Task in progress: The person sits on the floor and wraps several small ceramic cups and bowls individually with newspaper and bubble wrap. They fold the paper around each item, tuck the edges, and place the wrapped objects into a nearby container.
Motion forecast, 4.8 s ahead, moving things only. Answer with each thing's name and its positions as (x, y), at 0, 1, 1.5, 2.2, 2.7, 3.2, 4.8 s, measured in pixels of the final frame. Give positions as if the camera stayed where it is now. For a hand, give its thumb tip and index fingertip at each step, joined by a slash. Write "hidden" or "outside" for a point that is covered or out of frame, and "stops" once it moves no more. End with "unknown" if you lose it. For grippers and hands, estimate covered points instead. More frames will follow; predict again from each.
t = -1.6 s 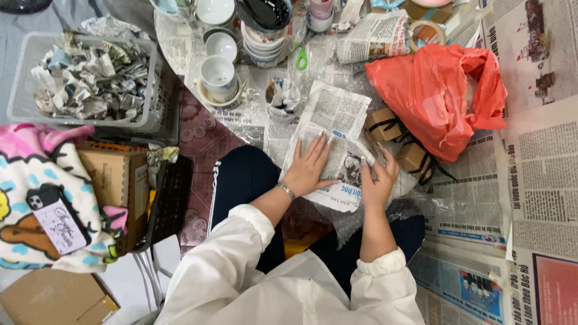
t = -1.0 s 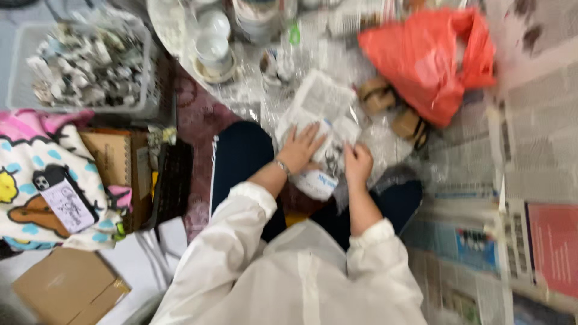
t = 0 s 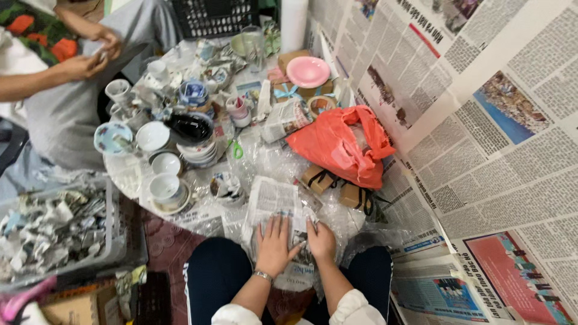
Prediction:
large newspaper sheet with blue headline: (278, 226) (268, 221) (268, 231) (279, 248) (278, 251) (274, 250) (270, 234)
narrow newspaper strip: hidden hidden (311, 216) (322, 230) (338, 234) (360, 275) hidden
clear drinking glass: (308, 196) (308, 196) hidden hidden hidden hidden (311, 210)
left hand: (300, 244)/(285, 217) (304, 256)/(296, 225) (306, 259)/(295, 230) (306, 256)/(296, 230) (302, 254)/(295, 230) (304, 255)/(295, 229) (301, 261)/(295, 232)
right hand: (308, 220)/(311, 225) (307, 225)/(313, 216) (310, 229)/(316, 227) (324, 230)/(320, 235) (343, 235)/(335, 232) (361, 281)/(363, 287) (305, 217)/(316, 198)

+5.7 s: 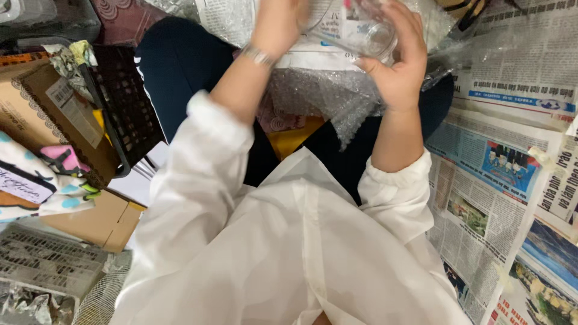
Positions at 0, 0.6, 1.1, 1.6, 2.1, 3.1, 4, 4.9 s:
large newspaper sheet with blue headline: (312, 50) (319, 56) (326, 37) (323, 42) (323, 33) (323, 37) (346, 32) (334, 16)
clear drinking glass: (354, 27) (330, 34) (331, 33) (323, 30) (325, 24) (329, 22) hidden hidden
right hand: (352, 69)/(384, 11) (336, 74)/(358, 10) (339, 60)/(359, 16) (347, 48)/(350, 28) (356, 38)/(360, 7) (344, 54)/(371, 10) (337, 71)/(363, 20) unknown

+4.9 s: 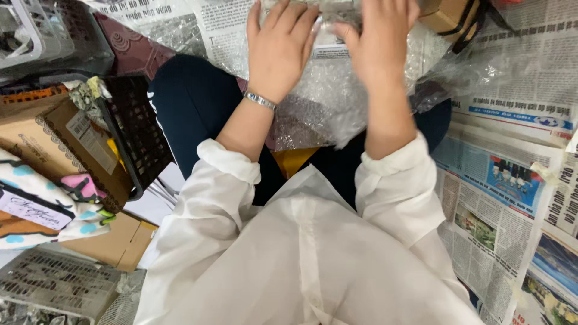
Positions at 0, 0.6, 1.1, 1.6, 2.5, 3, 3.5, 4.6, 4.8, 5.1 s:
large newspaper sheet with blue headline: (330, 32) outside (312, 2) (314, 31) (313, 49) (322, 46) (319, 49) (325, 55) (320, 61) (319, 62)
left hand: (313, 29)/(314, 7) (292, 50)/(291, 22) (324, 86)/(288, 19) (320, 89)/(303, 36) (317, 84)/(300, 28) (312, 81)/(302, 26) (309, 79)/(305, 27) (310, 85)/(312, 34) stops

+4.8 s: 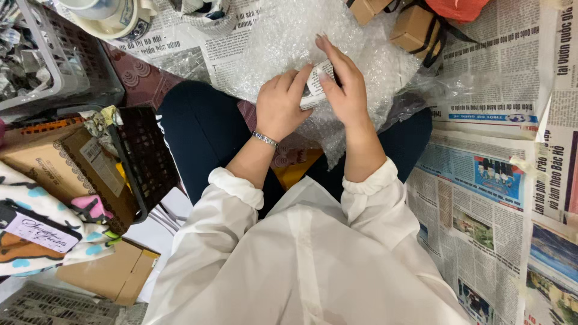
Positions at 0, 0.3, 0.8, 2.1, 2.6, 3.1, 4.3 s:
large newspaper sheet with blue headline: (316, 86) (315, 86) (315, 89) (301, 97) (296, 96) (291, 95) (346, 84)
clear drinking glass: hidden hidden hidden (298, 89) (296, 93) hidden (341, 96)
left hand: (308, 107)/(310, 63) (308, 107)/(310, 65) (307, 109)/(307, 70) (318, 104)/(292, 67) (315, 99)/(297, 66) (309, 92)/(300, 71) (345, 131)/(322, 74)
right hand: (325, 74)/(327, 39) (329, 68)/(323, 49) (331, 70)/(326, 67) (321, 106)/(321, 57) (296, 102)/(293, 67) (282, 104)/(279, 63) (381, 49)/(367, 48)

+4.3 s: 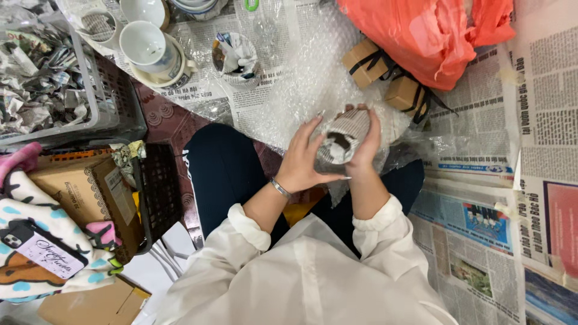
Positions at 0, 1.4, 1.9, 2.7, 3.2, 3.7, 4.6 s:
large newspaper sheet with blue headline: (343, 137) hidden outside (317, 3) stops
right hand: (373, 112)/(361, 110) (377, 92)/(364, 84) (376, 90)/(365, 85) (375, 95)/(370, 89) (346, 107)/(341, 106) (335, 113)/(334, 110) (339, 109)/(338, 104)

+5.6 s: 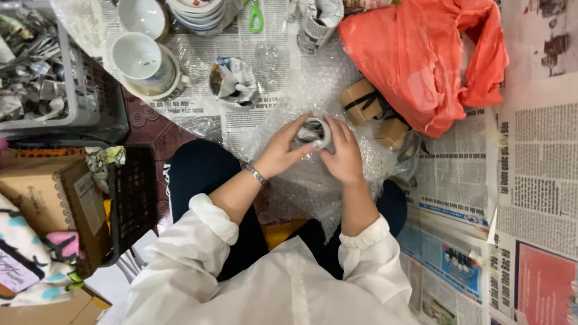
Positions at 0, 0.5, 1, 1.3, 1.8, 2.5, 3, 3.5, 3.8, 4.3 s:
small white ceramic cup: (316, 135) (349, 114) (355, 111) (355, 111) (355, 111) (355, 111) (355, 111) (355, 111) (355, 111) hidden
small crumpled newspaper piece: (312, 132) (296, 120) (310, 138) (314, 134) (331, 119) (310, 123) (323, 120) (315, 137) (319, 138) (324, 128)
left hand: (315, 144)/(309, 108) (278, 114)/(284, 106) (292, 123)/(300, 122) (294, 127)/(287, 139) (309, 145)/(309, 136) (299, 144)/(300, 142) (304, 138)/(298, 111) (290, 122)/(291, 116) stops
right hand: (313, 148)/(325, 112) (330, 130)/(356, 103) (311, 147)/(319, 124) (327, 137)/(326, 130) (309, 148)/(323, 123) (316, 140)/(317, 127) (332, 138)/(334, 127) (345, 133)/(352, 118) (360, 150)/(340, 124) (356, 138)/(353, 133)

